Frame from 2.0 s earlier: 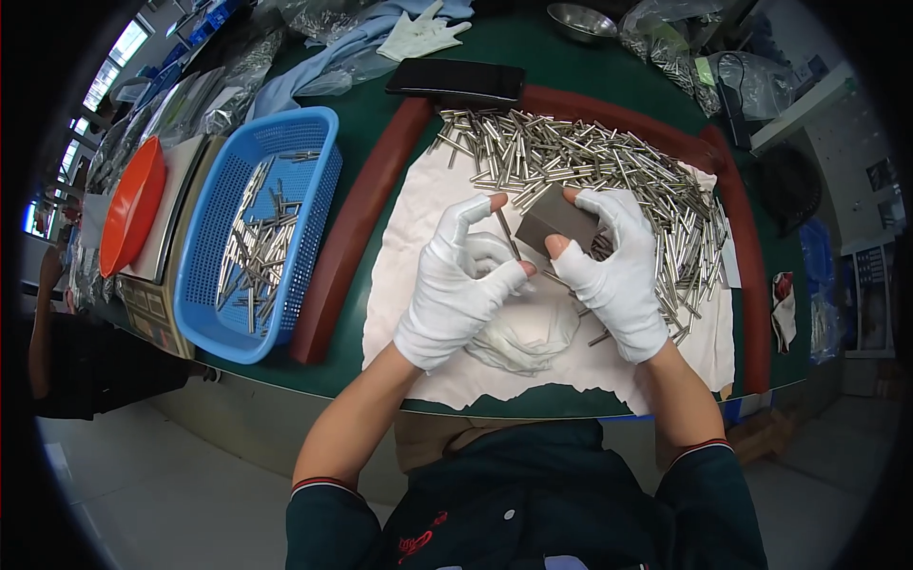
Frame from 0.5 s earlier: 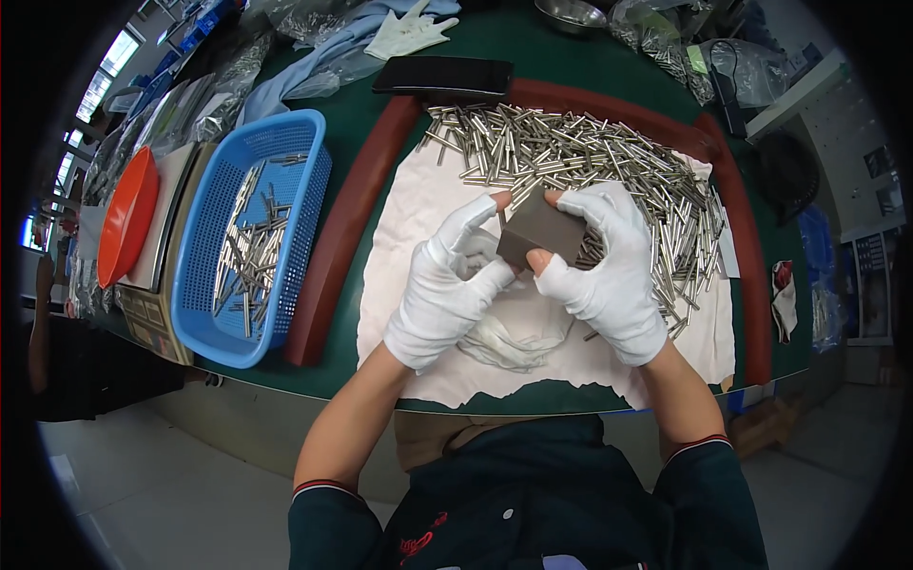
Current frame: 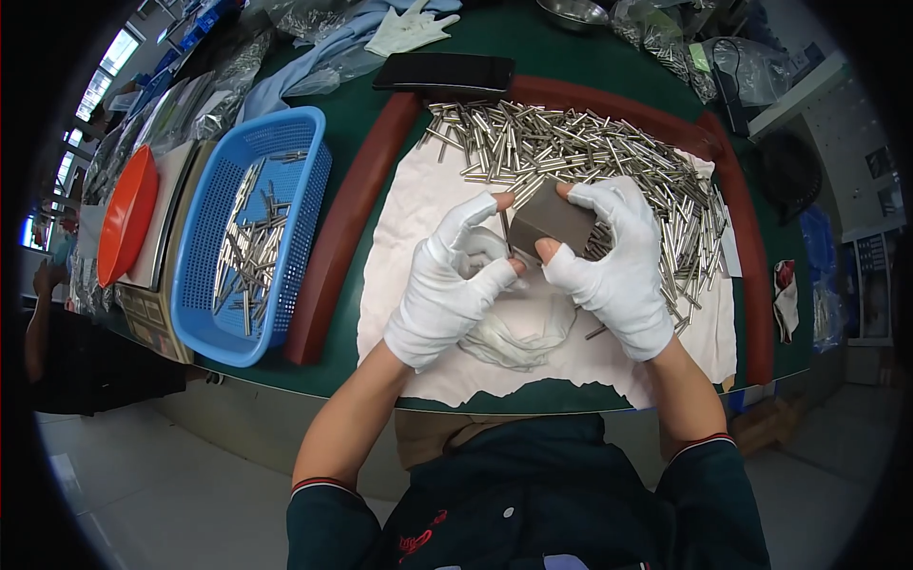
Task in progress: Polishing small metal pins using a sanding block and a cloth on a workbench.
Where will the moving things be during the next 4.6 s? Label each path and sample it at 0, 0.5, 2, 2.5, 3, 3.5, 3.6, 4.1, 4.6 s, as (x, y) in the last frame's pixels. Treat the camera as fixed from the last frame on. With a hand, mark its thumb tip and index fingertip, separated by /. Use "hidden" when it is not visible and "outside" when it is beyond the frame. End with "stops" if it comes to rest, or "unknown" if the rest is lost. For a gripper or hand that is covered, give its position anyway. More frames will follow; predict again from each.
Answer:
dark gray sanding block: (552, 222) (539, 235) (523, 220) stops
white wiping cloth: (516, 331) (516, 331) (533, 264) (530, 287) (533, 298) (536, 278) (536, 279) (549, 287) (536, 342)
left hand: (513, 269)/(499, 193) (512, 263)/(492, 188) (523, 281)/(528, 208) (512, 274)/(516, 197) (520, 275)/(526, 208) (511, 256)/(513, 190) (508, 257)/(514, 193) (533, 284)/(556, 217) (256, 267)/(246, 213)
right hand: (530, 262)/(560, 202) (527, 260)/(558, 203) (520, 273)/(532, 241) (556, 232)/(538, 217) (533, 245)/(523, 251) (544, 238)/(540, 207) (543, 241)/(541, 202) (551, 238)/(558, 237) (527, 363)/(520, 336)

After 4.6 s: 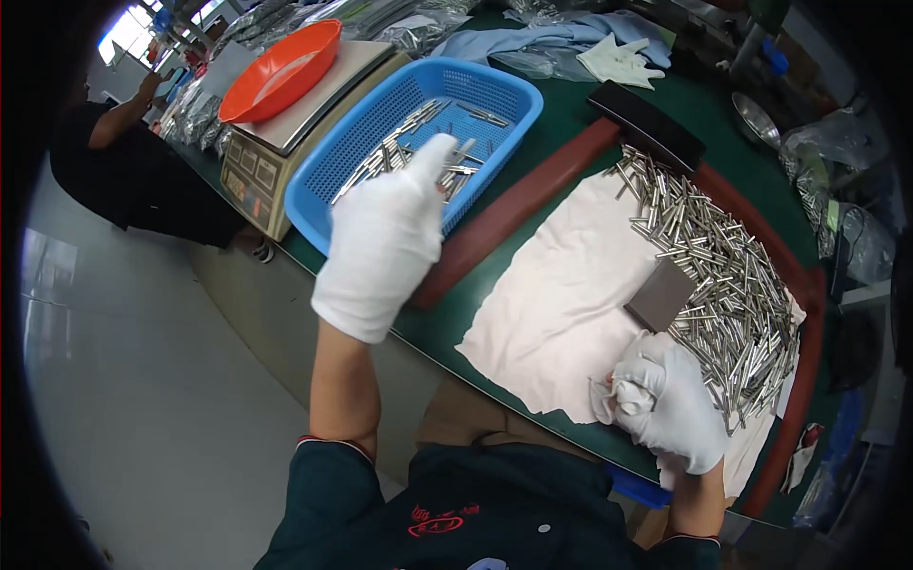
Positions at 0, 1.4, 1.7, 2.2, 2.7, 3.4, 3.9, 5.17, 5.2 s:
dark gray sanding block: (660, 295) (800, 296) (790, 294) (748, 287) (690, 282) (670, 295) (664, 293) (645, 295) (640, 302)
white wiping cloth: (625, 392) (623, 413) stops
small metal pin: hidden hidden hidden (636, 253) (589, 289) (598, 275) (596, 273) (613, 286) (613, 285)
left hand: (430, 196)/(450, 142) (661, 261)/(666, 252) (691, 285)/(686, 265) (654, 219)/(637, 223) (592, 271)/(591, 253) (599, 300)/(597, 244) (595, 304)/(597, 248) (595, 328)/(612, 263) (595, 326)/(612, 260)
right hand: (609, 406)/(618, 381) (794, 303)/(814, 299) (782, 305)/(805, 293) (735, 302)/(771, 277) (666, 312)/(721, 268) (643, 331)/(707, 274) (641, 335)/(692, 271) (619, 332)/(663, 278) (617, 334)/(660, 281)

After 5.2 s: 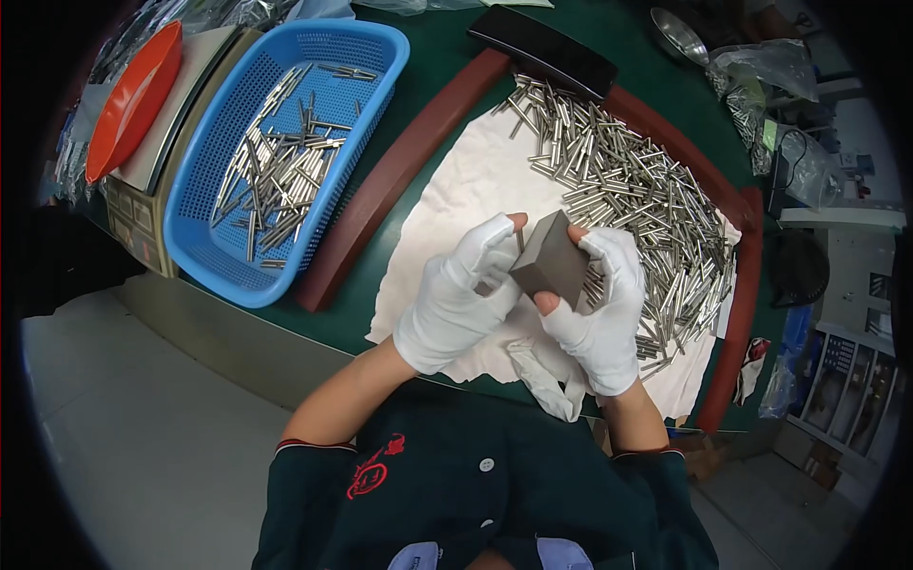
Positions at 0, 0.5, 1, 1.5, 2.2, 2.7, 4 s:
dark gray sanding block: (551, 261) (548, 268) (568, 254) (557, 260) (572, 251) (553, 258) (555, 262)
right hand: (530, 294)/(573, 232) (523, 305)/(571, 242) (545, 283)/(592, 231) (535, 296)/(574, 236) (549, 280)/(590, 229) (537, 285)/(578, 234) (540, 281)/(576, 236)

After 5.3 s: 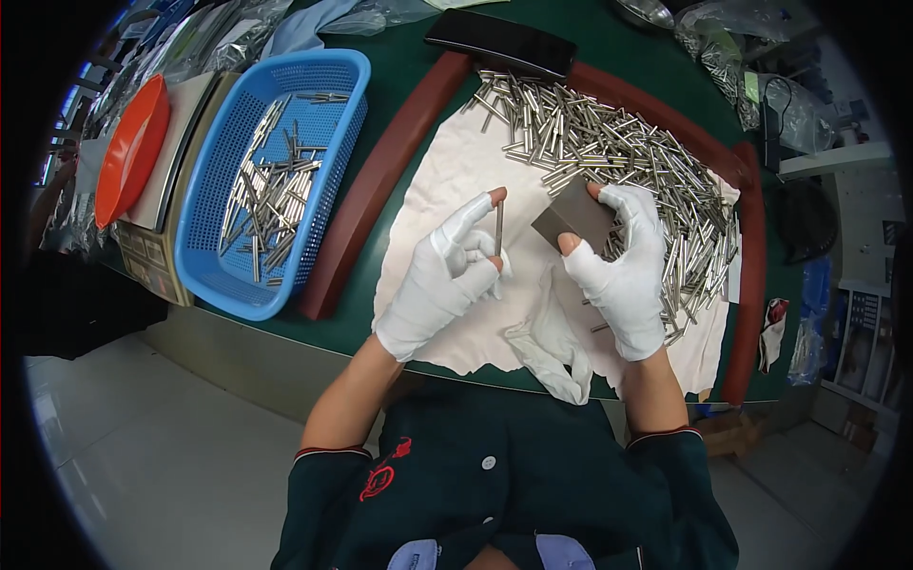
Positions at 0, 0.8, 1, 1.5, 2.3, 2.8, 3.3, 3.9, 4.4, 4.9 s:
dark gray sanding block: (573, 218) (563, 226) (557, 232) (540, 245) (551, 239) (547, 239) (546, 244) (544, 247) (569, 234) (556, 232)
small metal pin: (499, 228) (507, 242) (502, 242) (500, 252) (508, 269) (508, 267) (508, 269) (505, 265) (495, 246) (496, 248)
left hand: (492, 266)/(493, 194) (487, 256)/(504, 232) (487, 241)/(499, 231) (485, 242)/(490, 241) (487, 251)/(490, 251) (491, 243)/(493, 246) (488, 247)/(492, 249) (492, 251)/(494, 251) (466, 224)/(473, 221) (471, 225)/(478, 220)
right hand: (556, 244)/(590, 196) (548, 257)/(576, 199) (543, 262)/(564, 203) (534, 283)/(549, 220) (539, 271)/(557, 214) (532, 276)/(555, 219) (532, 277)/(551, 223) (535, 283)/(552, 223) (619, 230)/(551, 210) (615, 212)/(541, 206)

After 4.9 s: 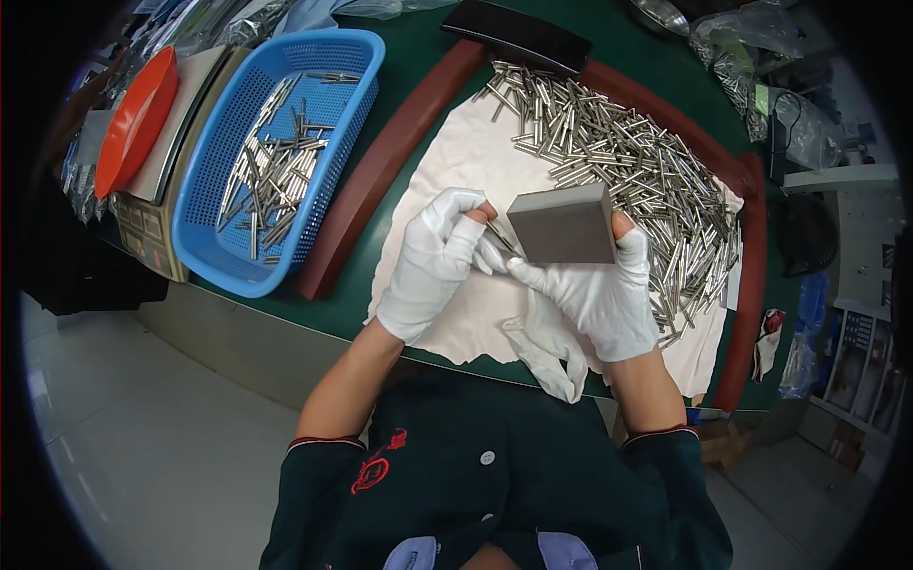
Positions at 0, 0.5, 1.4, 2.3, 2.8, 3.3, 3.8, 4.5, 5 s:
dark gray sanding block: (562, 225) (566, 221) (589, 216) (557, 234) (543, 239) (555, 231) (556, 230) (548, 232) (541, 239)
small metal pin: (501, 238) (490, 229) (466, 210) (499, 215) (504, 223) stops
left hand: (477, 213)/(484, 209) (463, 204)/(472, 205) (425, 181)/(451, 186) (490, 248)/(501, 178) (493, 256)/(524, 195) (493, 257)/(516, 195) stops
right hand: (623, 209)/(548, 198) (623, 210)/(555, 197) (642, 214)/(586, 194) (549, 259)/(558, 206) (526, 272)/(556, 211) (536, 264)/(573, 210) (541, 248)/(568, 208) (527, 260)/(560, 211) (528, 265)/(559, 211)

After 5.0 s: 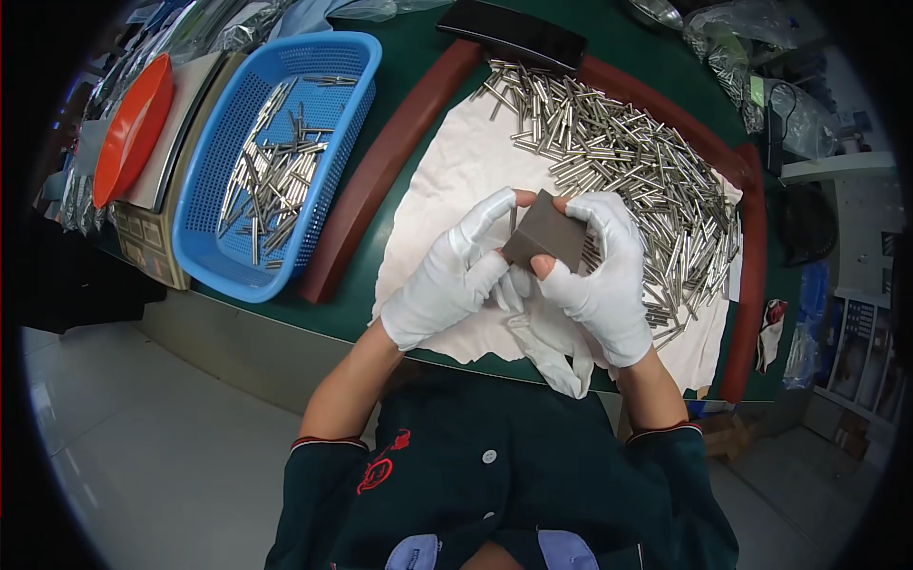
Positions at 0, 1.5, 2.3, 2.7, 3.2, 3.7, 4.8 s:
dark gray sanding block: (545, 235) (544, 228) (562, 218) (542, 230) (554, 224) (588, 202) (599, 211)
white wiping cloth: (551, 346) (551, 346) (551, 346) (551, 346) (551, 346) (551, 346) (543, 316)
small metal pin: (514, 222) (505, 218) (500, 216) (505, 214) (509, 223) (495, 213) (548, 261)
left hand: (501, 257)/(519, 193) (500, 251)/(510, 188) (500, 248)/(504, 187) (495, 250)/(507, 191) (495, 250)/(509, 187) (503, 239)/(499, 176) (540, 299)/(550, 229)
right hand: (533, 261)/(562, 207) (529, 250)/(562, 207) (546, 234)/(577, 200) (530, 250)/(559, 206) (537, 250)/(569, 201) (568, 235)/(607, 179) (538, 276)/(528, 280)

